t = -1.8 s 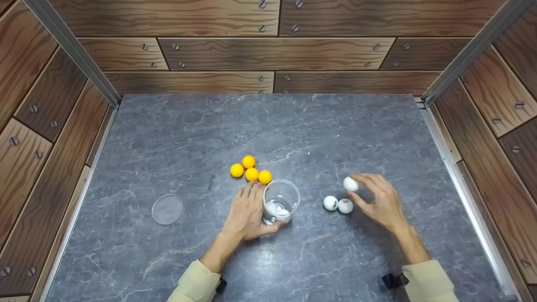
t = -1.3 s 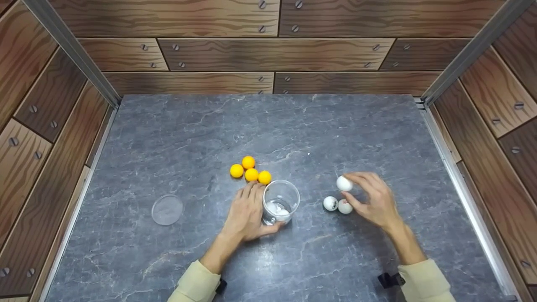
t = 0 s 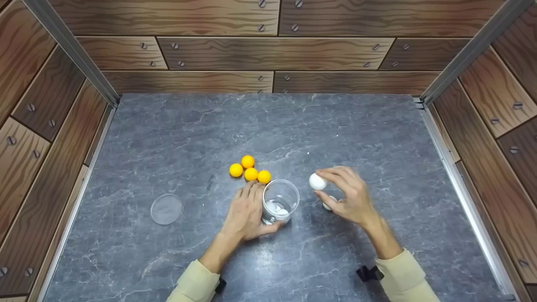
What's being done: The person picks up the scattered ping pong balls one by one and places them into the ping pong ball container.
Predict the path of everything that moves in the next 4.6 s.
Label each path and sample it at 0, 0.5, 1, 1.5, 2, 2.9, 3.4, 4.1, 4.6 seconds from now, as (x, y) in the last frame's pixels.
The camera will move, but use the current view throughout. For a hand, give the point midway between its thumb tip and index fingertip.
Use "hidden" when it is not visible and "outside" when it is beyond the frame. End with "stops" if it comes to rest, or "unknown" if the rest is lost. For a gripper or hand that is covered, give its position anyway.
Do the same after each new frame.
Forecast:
white ping pong ball with red logo: (317, 181) (306, 180) (296, 186) (286, 190) (283, 195) (280, 202) stops
right hand: (322, 185) (312, 183) (302, 190) (292, 194) (289, 198) (286, 198) (294, 200) (309, 201) (323, 198)

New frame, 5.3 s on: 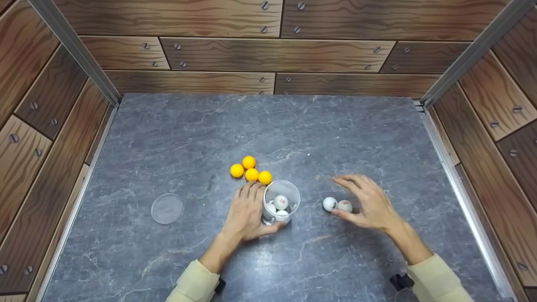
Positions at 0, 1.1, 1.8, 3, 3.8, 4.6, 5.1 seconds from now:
white ping pong ball with red logo: (345, 206) (345, 206) (345, 206) (345, 205) (347, 198) (341, 192) (337, 190)
right hand: (339, 198) (351, 202) (349, 206) (349, 207) (351, 201) (347, 195) (342, 193)

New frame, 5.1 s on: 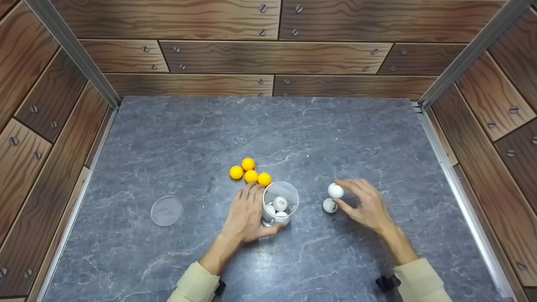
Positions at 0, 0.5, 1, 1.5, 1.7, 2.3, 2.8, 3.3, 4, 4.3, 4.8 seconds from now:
white ping pong ball with red logo: (336, 190) (329, 188) (324, 186) (317, 185) (313, 185) (303, 187) (295, 191) (288, 194) (283, 197) stops
right hand: (341, 194) (336, 192) (330, 190) (323, 189) (319, 189) (309, 191) (301, 195) (295, 198) (289, 200) stops

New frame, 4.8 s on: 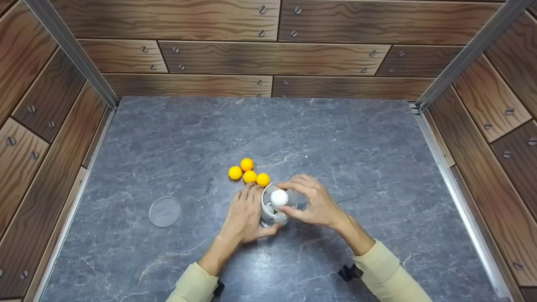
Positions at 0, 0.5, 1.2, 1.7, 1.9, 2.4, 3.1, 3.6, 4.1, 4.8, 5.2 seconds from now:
white ping pong ball with red logo: (279, 198) (275, 215) stops
right hand: (286, 201) (286, 201) (293, 202) (307, 200) (313, 199) (326, 196) (332, 196) (331, 201) (331, 203) (332, 207) (332, 209)

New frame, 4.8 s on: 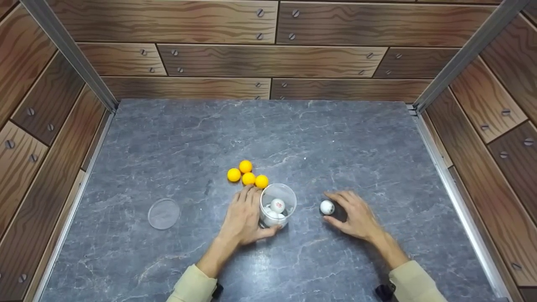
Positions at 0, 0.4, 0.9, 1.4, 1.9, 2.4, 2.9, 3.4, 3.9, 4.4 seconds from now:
white ping pong ball with black logo: (326, 207) (327, 207) (327, 208) (324, 208) (322, 205) (317, 200) (314, 194) (310, 188) (304, 184) (297, 186)
right hand: (331, 208) (331, 210) (332, 211) (331, 211) (329, 209) (324, 204) (321, 198) (317, 192) (312, 189) (305, 191)

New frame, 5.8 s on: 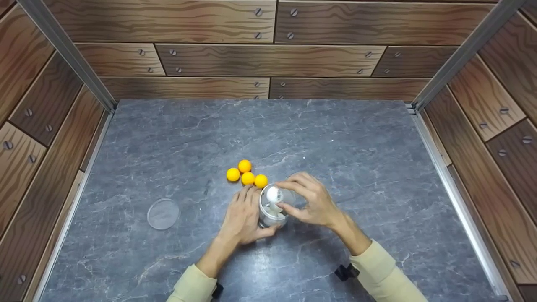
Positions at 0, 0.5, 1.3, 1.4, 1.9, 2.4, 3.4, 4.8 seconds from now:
left hand: (278, 210) (277, 209) (278, 209) (278, 209) (277, 210) (277, 210) (267, 209) (241, 182)

